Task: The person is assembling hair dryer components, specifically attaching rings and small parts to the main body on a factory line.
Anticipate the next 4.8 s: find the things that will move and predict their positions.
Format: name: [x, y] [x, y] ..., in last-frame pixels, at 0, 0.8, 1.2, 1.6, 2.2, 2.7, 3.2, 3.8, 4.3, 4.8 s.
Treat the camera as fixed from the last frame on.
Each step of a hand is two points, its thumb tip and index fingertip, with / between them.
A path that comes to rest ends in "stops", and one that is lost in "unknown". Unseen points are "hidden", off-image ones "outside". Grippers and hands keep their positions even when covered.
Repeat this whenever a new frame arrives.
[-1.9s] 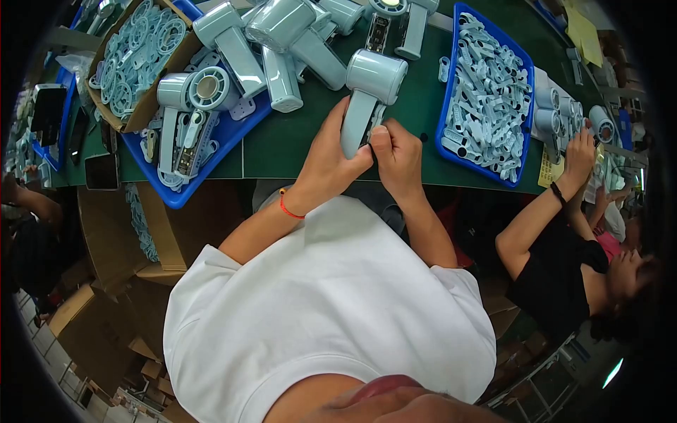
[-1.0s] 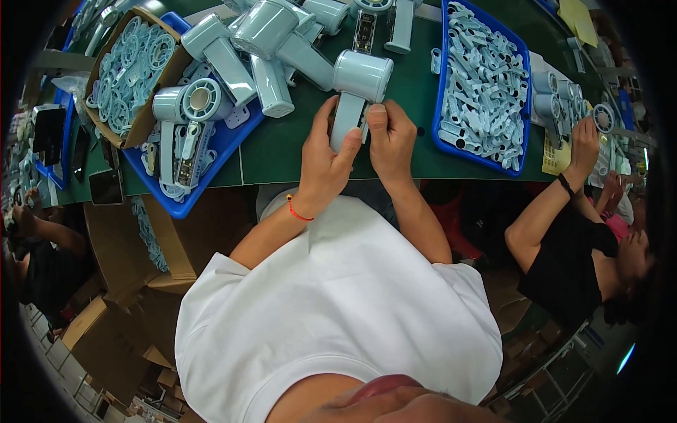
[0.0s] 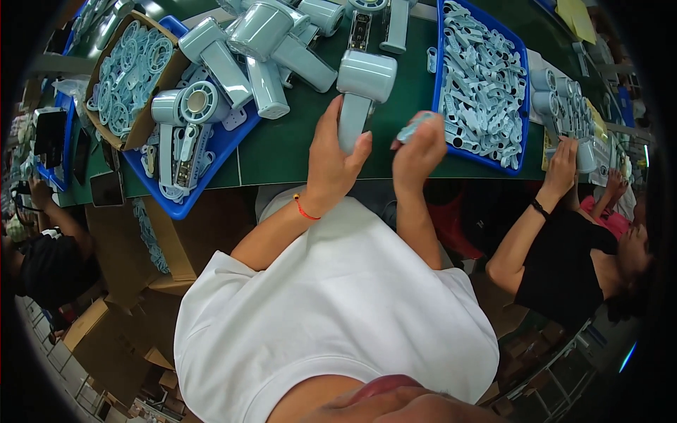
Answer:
light blue dryer body: [362, 95] [397, 76] stops
light blue dryer body: [281, 44] [281, 44] [288, 46] [312, 102] [328, 129] [335, 118] [351, 109] [353, 108] [343, 105] [342, 106]
small light blue button cover: [414, 128] [410, 87] [376, 95] [378, 120] [390, 156] [373, 151] [360, 142] [360, 138] [352, 134] [350, 134]
left hand: [372, 137]/[341, 99] [306, 80]/[275, 44] [302, 60]/outside [346, 139]/[349, 74] [334, 157]/[342, 128] [309, 131]/[338, 118] [367, 168]/[333, 106] [364, 162]/[332, 104] [357, 155]/[330, 106] [350, 148]/[335, 109]
right hand: [425, 118]/[408, 123] [396, 87]/[411, 83] [355, 92]/[363, 85] [394, 119]/[375, 114] [402, 148]/[385, 127] [374, 149]/[375, 124] [362, 144]/[369, 127] [359, 136]/[366, 123] [354, 129]/[359, 122] [352, 127]/[357, 124]

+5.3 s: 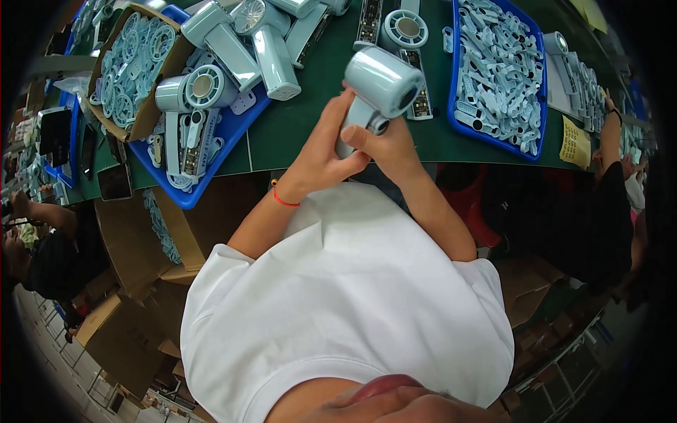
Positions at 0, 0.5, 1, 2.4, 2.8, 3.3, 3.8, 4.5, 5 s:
light blue dryer body: [372, 99] [340, 120] [324, 136] [327, 133] [326, 135] [361, 100] [379, 83] outside hidden
small light blue button cover: [377, 128] hidden hidden hidden hidden [378, 127] [380, 106] hidden hidden
left hand: [365, 150]/[360, 89] [364, 218]/[374, 224] [331, 158]/[334, 121] [322, 144]/[329, 125] [331, 149]/[334, 125] [374, 150]/[355, 100] [394, 120]/[380, 80] outside outside
right hand: [351, 127]/[350, 88] [343, 135]/[345, 103] [356, 162]/[349, 124] [351, 151]/[348, 122] [356, 151]/[349, 122] [380, 147]/[362, 112] [375, 139]/[385, 92] [473, 26]/[474, 12] [470, 26]/[467, 6]

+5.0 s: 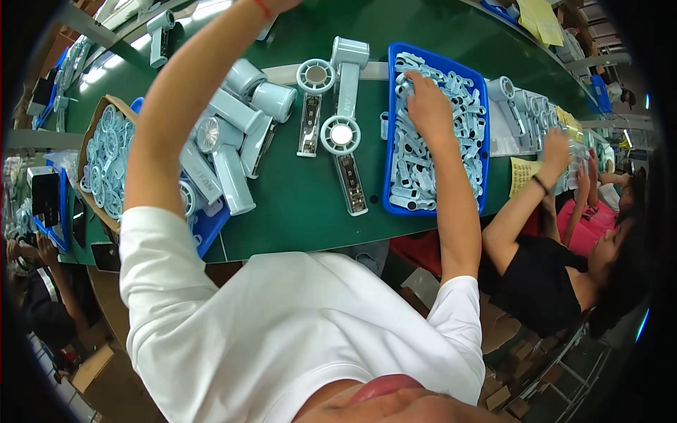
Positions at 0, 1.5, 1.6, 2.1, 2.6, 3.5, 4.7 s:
light blue dryer body: [268, 23] [306, 194] [305, 195] [309, 192] [304, 191] [308, 202] [281, 221]
left hand: outside [325, 247]/[285, 193] [324, 246]/[286, 194] [323, 241]/[287, 196] [318, 238]/[287, 196] [308, 252]/[292, 203] [285, 238]/[283, 218]
right hand: [412, 96]/[409, 75] [314, 227]/[319, 209] [314, 226]/[320, 207] [316, 223]/[321, 208] [313, 220]/[317, 206] [294, 242]/[298, 199] [306, 235]/[296, 213]

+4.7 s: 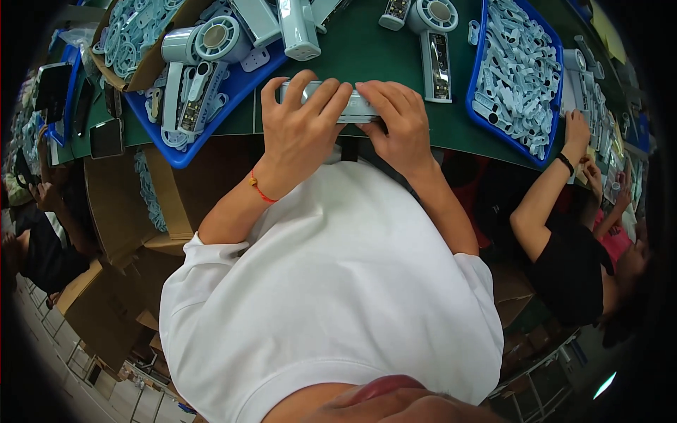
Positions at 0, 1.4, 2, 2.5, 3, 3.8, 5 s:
light blue dryer body: [333, 103] [352, 99] [387, 80] outside outside hidden hidden
light blue dryer body: hidden hidden hidden outside outside hidden [387, 73]
small light blue button cover: hidden [372, 116] [395, 108] outside hidden hidden hidden
small light blue button cover: hidden hidden hidden hidden hidden [493, 58] [394, 104]
left hand: [336, 119]/[346, 86] [347, 120]/[323, 74] [375, 104]/[370, 69] [399, 16]/outside outside unknown
right hand: [362, 122]/[362, 86] [365, 135]/[375, 89] [392, 135]/[379, 93] [455, 96]/[467, 63] [489, 83]/[493, 64] [489, 62]/[491, 54] [394, 108]/[402, 92]

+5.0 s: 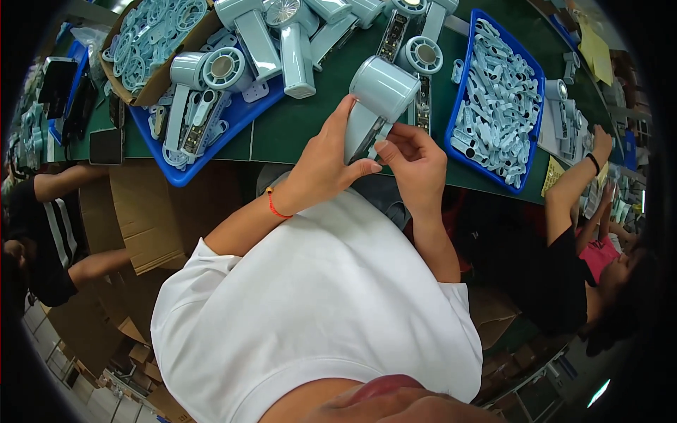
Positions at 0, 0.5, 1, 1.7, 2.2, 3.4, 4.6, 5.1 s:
light blue dryer body: [374, 107] [378, 108] [369, 105] [363, 111] [392, 151] [333, 139] [378, 47] hidden
small light blue button cover: [379, 140] [376, 140] [373, 137] [369, 132] hidden hidden [367, 67] hidden
left hand: [379, 173]/[351, 95] [376, 165]/[354, 97] [367, 156]/[351, 96] [365, 155]/[361, 105] [340, 200]/[358, 204] [339, 156]/[341, 132] [384, 93]/[375, 52] outside
right hand: [378, 143]/[387, 128] [377, 135]/[384, 129] [376, 131]/[381, 128] [358, 140]/[369, 106] [344, 143]/[360, 120] [356, 158]/[360, 130] [405, 164]/[416, 124] [456, 146]/[459, 137]

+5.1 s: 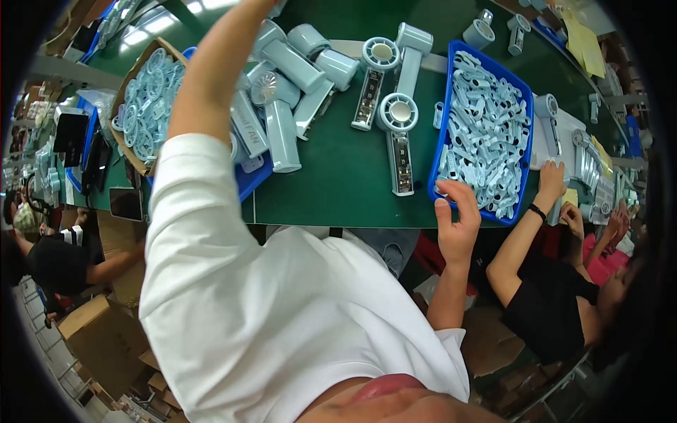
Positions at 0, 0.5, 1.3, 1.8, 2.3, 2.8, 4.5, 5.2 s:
light blue dryer body: [286, 55] [293, 58] [269, 51] [213, 74] [321, 193] [355, 179] [363, 206] [314, 202]
small light blue button cover: hidden hidden hidden [435, 184] [364, 211] [367, 211] hidden hidden
left hand: outside [317, 63]/[296, 50] [284, 32]/[255, 41] [196, 60]/[168, 31] [338, 239]/[334, 192] [358, 231]/[341, 168] [310, 239]/[319, 233] [321, 217]/[326, 190]
right hand: [439, 196]/[442, 185] [392, 217]/[386, 215] [461, 153]/[462, 136] [429, 179]/[436, 173] [376, 211]/[366, 199] [367, 212]/[372, 191] [332, 207]/[336, 204] [337, 217]/[339, 189]

